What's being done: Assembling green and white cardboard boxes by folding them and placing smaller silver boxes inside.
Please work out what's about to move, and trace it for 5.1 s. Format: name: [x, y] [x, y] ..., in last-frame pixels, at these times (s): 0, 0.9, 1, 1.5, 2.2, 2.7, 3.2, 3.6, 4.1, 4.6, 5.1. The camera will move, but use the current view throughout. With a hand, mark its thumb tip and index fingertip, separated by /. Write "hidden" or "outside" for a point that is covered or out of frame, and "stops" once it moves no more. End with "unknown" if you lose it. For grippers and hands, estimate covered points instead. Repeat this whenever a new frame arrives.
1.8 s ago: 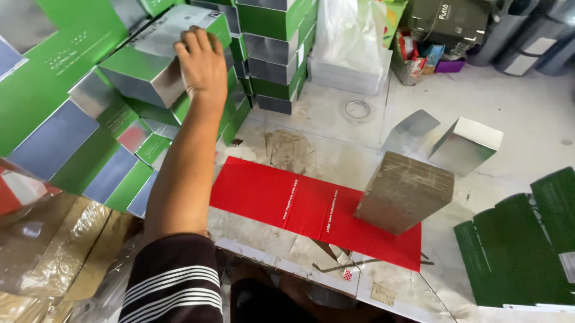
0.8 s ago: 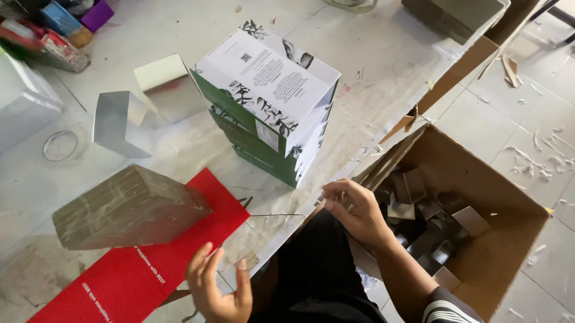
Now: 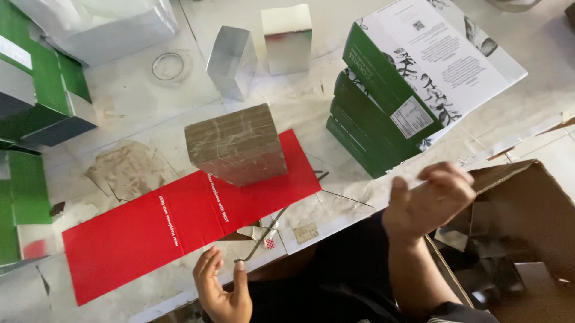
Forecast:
green and white cookie box: [433, 70] [308, 262] [259, 255] [233, 251] outside outside outside outside outside outside hidden
shiny silver box sleeve: [287, 39] [287, 39] [287, 39] [278, 41] [258, 182] [225, 234] [245, 234] [247, 236] [255, 226] [200, 237] [241, 244]
left hand: [240, 266]/[222, 255] outside [281, 289]/[246, 275] [232, 289]/[210, 258] outside/[70, 288] outside/[112, 307] outside/[162, 303] outside/[156, 312] outside/[67, 317] outside/[72, 295] [219, 299]/[165, 286]
right hand: [403, 180]/[436, 178] [375, 291]/[366, 206] [326, 316]/[309, 194] [275, 30]/[286, 19] [318, 177]/[288, 150] [277, 266]/[248, 208] [265, 195]/[284, 198] [271, 199]/[286, 211] [281, 225]/[278, 245] [261, 282]/[218, 201] [266, 252]/[233, 208]

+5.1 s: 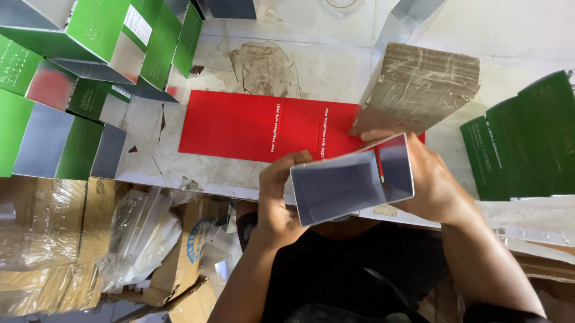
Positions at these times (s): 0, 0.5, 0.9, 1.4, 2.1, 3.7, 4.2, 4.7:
green and white cookie box: hidden hidden hidden [341, 173] [342, 172] outside outside [528, 5]
shiny silver box sleeve: [352, 179] [351, 201] [351, 201] [362, 204] [353, 205] [464, 87] [481, 66] [424, 119]
left hand: [330, 207]/[300, 168] [319, 213]/[294, 180] [317, 213]/[293, 179] [328, 204]/[301, 205] [325, 204]/[307, 203] [390, 121]/[354, 69] [379, 129]/[370, 92] [392, 145]/[366, 70]
right hand: [374, 198]/[372, 144] [395, 205]/[383, 155] [376, 202]/[379, 159] [373, 206]/[370, 179] [374, 208]/[372, 185] outside outside [493, 112]/[509, 11]

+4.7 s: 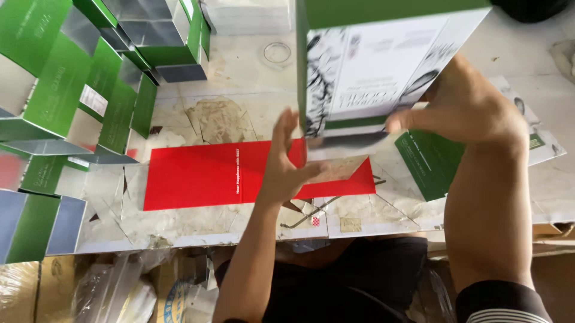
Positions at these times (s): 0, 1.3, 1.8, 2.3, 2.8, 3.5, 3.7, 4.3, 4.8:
green and white cookie box: [382, 63] [345, 124] [332, 126] [326, 124] [324, 122] [327, 127] [329, 135] [355, 123] [338, 131]
left hand: [328, 171]/[298, 114] [329, 172]/[301, 122] [327, 167]/[304, 121] [329, 165]/[304, 120] [329, 158]/[310, 125] [328, 164]/[309, 121] [328, 165]/[308, 122] [328, 163]/[315, 139] [327, 165]/[309, 124]
right hand: [389, 134]/[381, 63] [337, 176]/[349, 150] [327, 139]/[307, 77] [310, 131]/[293, 98] [308, 137]/[293, 105] [313, 127]/[303, 80] [319, 113]/[305, 71] [268, 115]/[261, 63] [314, 95]/[316, 41]

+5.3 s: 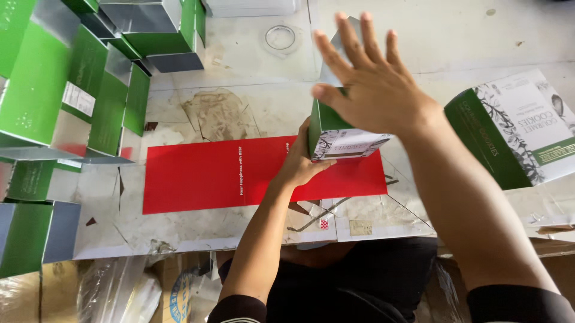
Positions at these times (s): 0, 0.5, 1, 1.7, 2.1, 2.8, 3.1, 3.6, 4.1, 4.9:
green and white cookie box: [343, 130] [352, 133] [359, 120] [359, 126] [358, 125] [355, 127] [354, 121] [405, 50] [172, 117] [215, 145]
shiny silver box sleeve: hidden hidden hidden hidden hidden hidden hidden [370, 136] [310, 194] [300, 208]
left hand: [335, 165]/[316, 119] [336, 165]/[320, 124] [336, 166]/[316, 119] [338, 171]/[318, 124] [345, 167]/[332, 133] [337, 168]/[327, 134] [335, 169]/[319, 124] [384, 109]/[344, 54] [153, 168]/[206, 110] [180, 189]/[218, 163]
right hand: [313, 94]/[316, 40] [293, 103]/[291, 47] [404, 128]/[415, 52] [353, 177]/[360, 153] [334, 167]/[354, 152] [356, 173]/[361, 143] [356, 168]/[360, 134] [379, 133]/[388, 89] [319, 220]/[306, 178] [292, 213]/[283, 203]

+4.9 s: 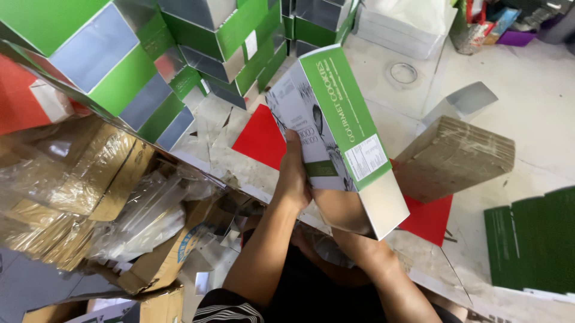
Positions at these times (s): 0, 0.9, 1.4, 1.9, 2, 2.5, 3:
green and white cookie box: [325, 121] [275, 117] hidden hidden hidden hidden hidden
shiny silver box sleeve: [364, 206] [349, 80] hidden hidden hidden hidden hidden
green and white cookie box: [557, 238] [557, 238] [557, 238] [557, 238] [557, 238] [470, 260] [374, 213]
left hand: [289, 136]/[321, 136] [264, 177]/[223, 124] outside unknown
right hand: [348, 211]/[345, 198] [384, 185]/[406, 147] [394, 257]/[393, 234] [540, 294]/outside [547, 292]/[574, 305] [549, 322]/[517, 322] [466, 121]/[467, 133]

